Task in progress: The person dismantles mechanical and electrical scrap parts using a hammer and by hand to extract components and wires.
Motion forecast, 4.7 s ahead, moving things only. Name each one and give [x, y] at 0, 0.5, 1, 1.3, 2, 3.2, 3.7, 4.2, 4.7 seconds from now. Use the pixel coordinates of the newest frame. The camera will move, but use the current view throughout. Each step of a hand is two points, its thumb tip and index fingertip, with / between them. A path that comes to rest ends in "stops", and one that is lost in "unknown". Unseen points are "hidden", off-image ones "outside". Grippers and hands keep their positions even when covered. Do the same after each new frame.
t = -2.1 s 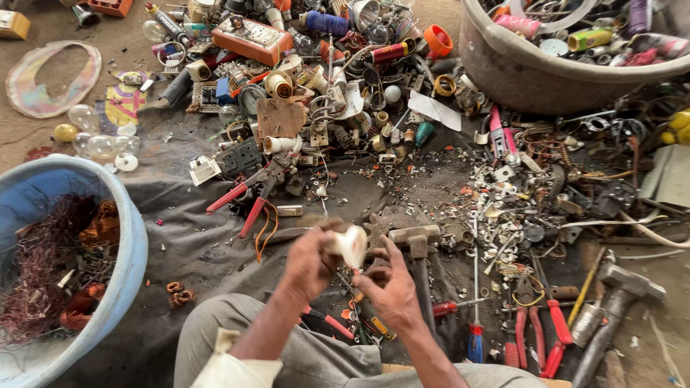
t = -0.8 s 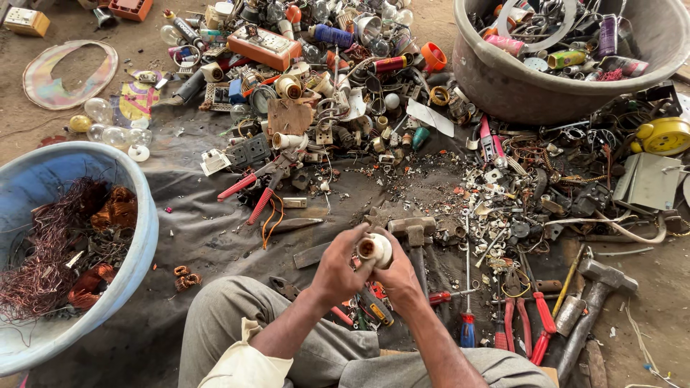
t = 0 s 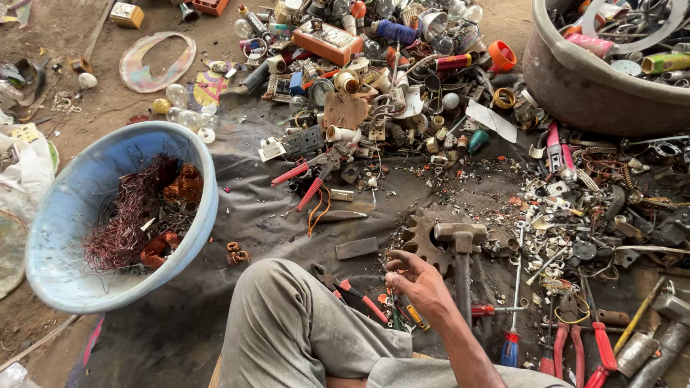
white bulb holder with orange core: [343, 135] [356, 132] [389, 180] [427, 260] [405, 253] stops
left hand: [202, 371]/[209, 353] [348, 134]/[343, 130] [367, 193]/[364, 177] [414, 260]/[409, 232] [397, 223]/[397, 244] [397, 211]/[395, 228] [402, 218]/[399, 233] stops
right hand: [389, 276]/[390, 253] [392, 280]/[394, 261] [423, 249]/[443, 225] [441, 246]/[425, 243] [397, 273]/[414, 237] [410, 262]/[438, 234] [407, 263]/[419, 241] [400, 265]/[399, 243] [402, 274]/[413, 237]

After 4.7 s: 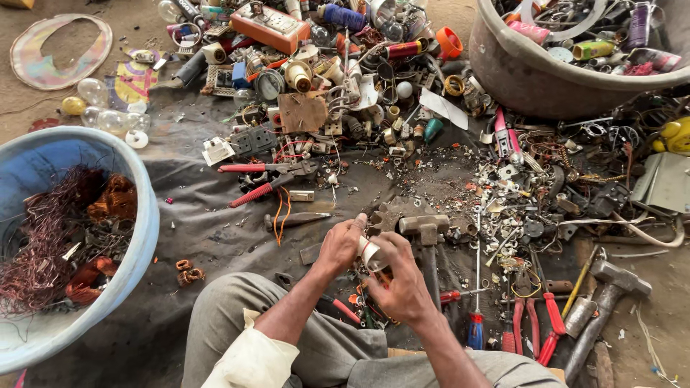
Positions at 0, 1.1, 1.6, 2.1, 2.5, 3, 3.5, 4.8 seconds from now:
white bulb holder with orange core: [371, 252] [388, 244] [386, 249] [382, 254] [380, 254] [388, 253] [393, 250] [372, 232]
small steel-handled hammer: [429, 259] [429, 259] [429, 259] [429, 259] [429, 259] [429, 259] [429, 259] [419, 246]
left hand: [362, 214]/[359, 238] [376, 228]/[377, 230] [378, 231]/[380, 237] [378, 225]/[382, 228] [373, 225]/[377, 228] [377, 227]/[383, 234] [367, 217]/[376, 226] [370, 249]/[358, 207]
right hand: [368, 277]/[376, 239] [382, 260]/[400, 230] [383, 258]/[394, 230] [374, 262]/[387, 236] [376, 261]/[388, 235] [379, 260]/[394, 236] [377, 257]/[402, 242] [417, 266]/[438, 238]

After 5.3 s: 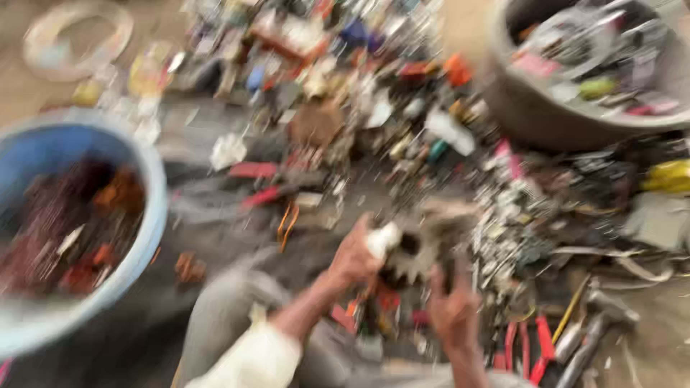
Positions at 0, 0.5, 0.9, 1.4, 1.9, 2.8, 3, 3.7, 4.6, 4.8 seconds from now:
white bulb holder with orange core: [382, 239] [384, 234] [396, 255] [388, 259] [395, 270] [396, 239] [396, 235] [390, 231] [391, 238] [393, 238]
small steel-handled hammer: [447, 253] [441, 270] [442, 246] [442, 246] [442, 246] [442, 246] [435, 267] [472, 274] [499, 249] [602, 341]
left hand: [383, 252]/[369, 209] [384, 250]/[380, 215] [392, 265]/[398, 236] [391, 251]/[393, 249] [402, 274]/[400, 258] [395, 241]/[385, 218] [391, 245]/[385, 218] [378, 244]/[372, 208] [383, 251]/[376, 217] [383, 251]/[375, 216]
right hand: [434, 268]/[460, 248] [428, 267]/[426, 262] [397, 269]/[409, 244] [412, 256]/[394, 267] [410, 258]/[400, 270] [427, 253]/[441, 242] [415, 279]/[433, 272] [445, 285]/[449, 279] [470, 282]/[495, 265] [507, 319]/[490, 304]

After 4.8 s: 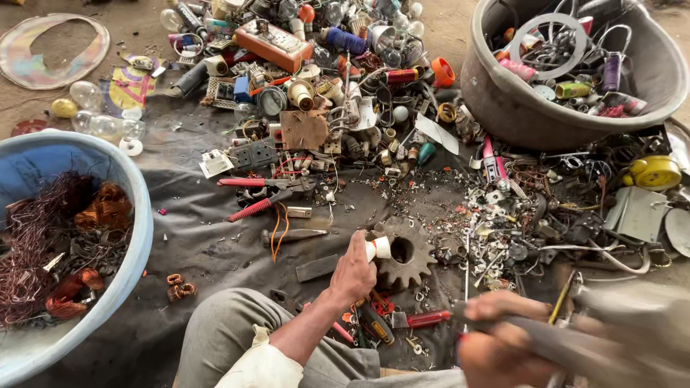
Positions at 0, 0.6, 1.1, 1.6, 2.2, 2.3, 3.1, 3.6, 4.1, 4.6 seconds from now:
white bulb holder with orange core: [377, 249] [368, 243] [379, 263] [388, 275] [387, 284] [387, 281] [380, 288] [353, 241] [352, 228] [366, 244]
small steel-handled hammer: [588, 345] [422, 282] [425, 258] stops
broken white plastic collar: hidden hidden hidden hidden hidden hidden hidden [394, 282] [456, 281] hidden
left hand: [369, 264]/[358, 228] [370, 252]/[367, 230] [386, 258]/[382, 255] [392, 270]/[390, 265] [389, 275]/[393, 274] [390, 271]/[389, 265] [390, 287]/[388, 283] [351, 232]/[363, 218] [341, 222]/[351, 210] [364, 234]/[374, 224]
right hand: [495, 326]/[478, 312] [416, 293]/[415, 288] [396, 271]/[395, 262] [404, 260]/[394, 275] [405, 270]/[393, 284] [402, 265]/[393, 278] [409, 278]/[410, 293] [405, 273]/[389, 265] [471, 273]/[463, 266] [389, 241]/[389, 237]

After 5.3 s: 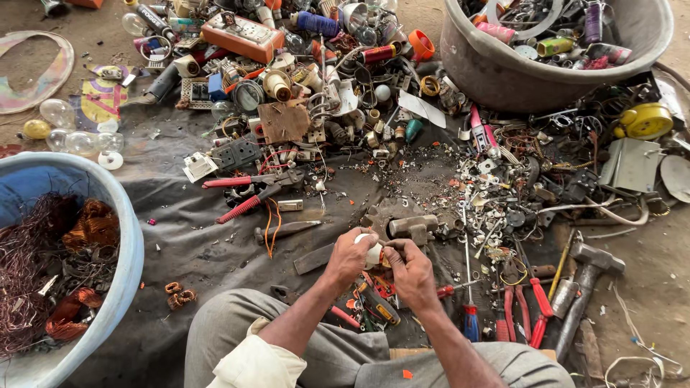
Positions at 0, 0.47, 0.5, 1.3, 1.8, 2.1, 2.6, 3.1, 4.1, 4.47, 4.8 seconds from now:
white bulb holder with orange core: [372, 252] [369, 250] [368, 250] [362, 235] [366, 231] [369, 236] [375, 228] [377, 230] [422, 176] [422, 176] [424, 171]
small steel-handled hammer: [417, 236] [417, 236] [417, 236] [410, 258] [419, 238] [393, 242] [397, 242] [403, 239] [416, 271] [384, 275] [375, 268]
left hand: [373, 234]/[378, 238] [372, 230]/[375, 233] [373, 230]/[375, 233] [356, 223]/[354, 224] [352, 213]/[353, 216] [358, 213]/[355, 220] [358, 213]/[350, 217] [359, 215]/[349, 216] [354, 206]/[344, 199] [391, 176]/[395, 169] [419, 173]/[421, 164]
right hand: [388, 249]/[385, 246] [386, 250]/[384, 244] [386, 250]/[384, 244] [400, 273]/[416, 266] [413, 266]/[426, 241] [394, 264]/[408, 244] [400, 268]/[414, 242] [406, 263]/[420, 241] [403, 275]/[405, 276] [367, 287]/[371, 288] [355, 287]/[360, 272]

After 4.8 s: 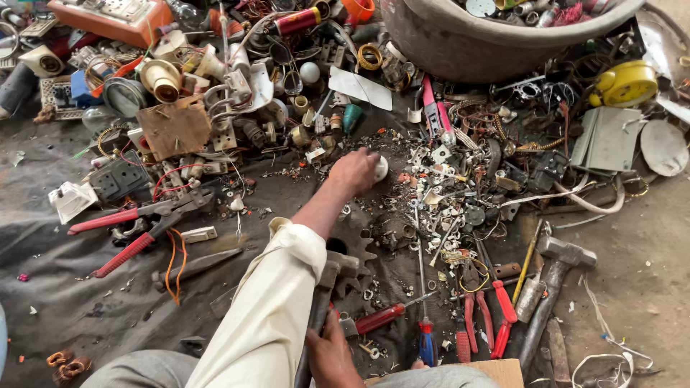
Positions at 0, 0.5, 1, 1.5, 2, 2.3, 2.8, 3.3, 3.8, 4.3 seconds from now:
white bulb holder with orange core: [378, 168] [310, 241] [342, 281] [344, 280] [356, 281] [344, 284] [317, 290] [313, 281] [307, 287] [316, 302]
small steel-handled hammer: [321, 302] [333, 310] [313, 324] stops
left hand: [374, 169]/[375, 159] [288, 244]/[306, 232] [273, 272]/[308, 279] [285, 288]/[292, 254] [37, 307]/[35, 288] [42, 333]/[52, 312] [290, 291]/[299, 277] [295, 265]/[306, 270] [287, 265]/[295, 275] [293, 276]/[297, 291]
right hand: [303, 322]/[310, 301] [314, 326]/[319, 307] [351, 272]/[344, 264] [356, 268]/[345, 265] [366, 269]/[356, 262] [354, 272]/[344, 265] [324, 276]/[318, 271] [328, 269]/[318, 260] [326, 284]/[316, 275] [318, 294]/[316, 288]

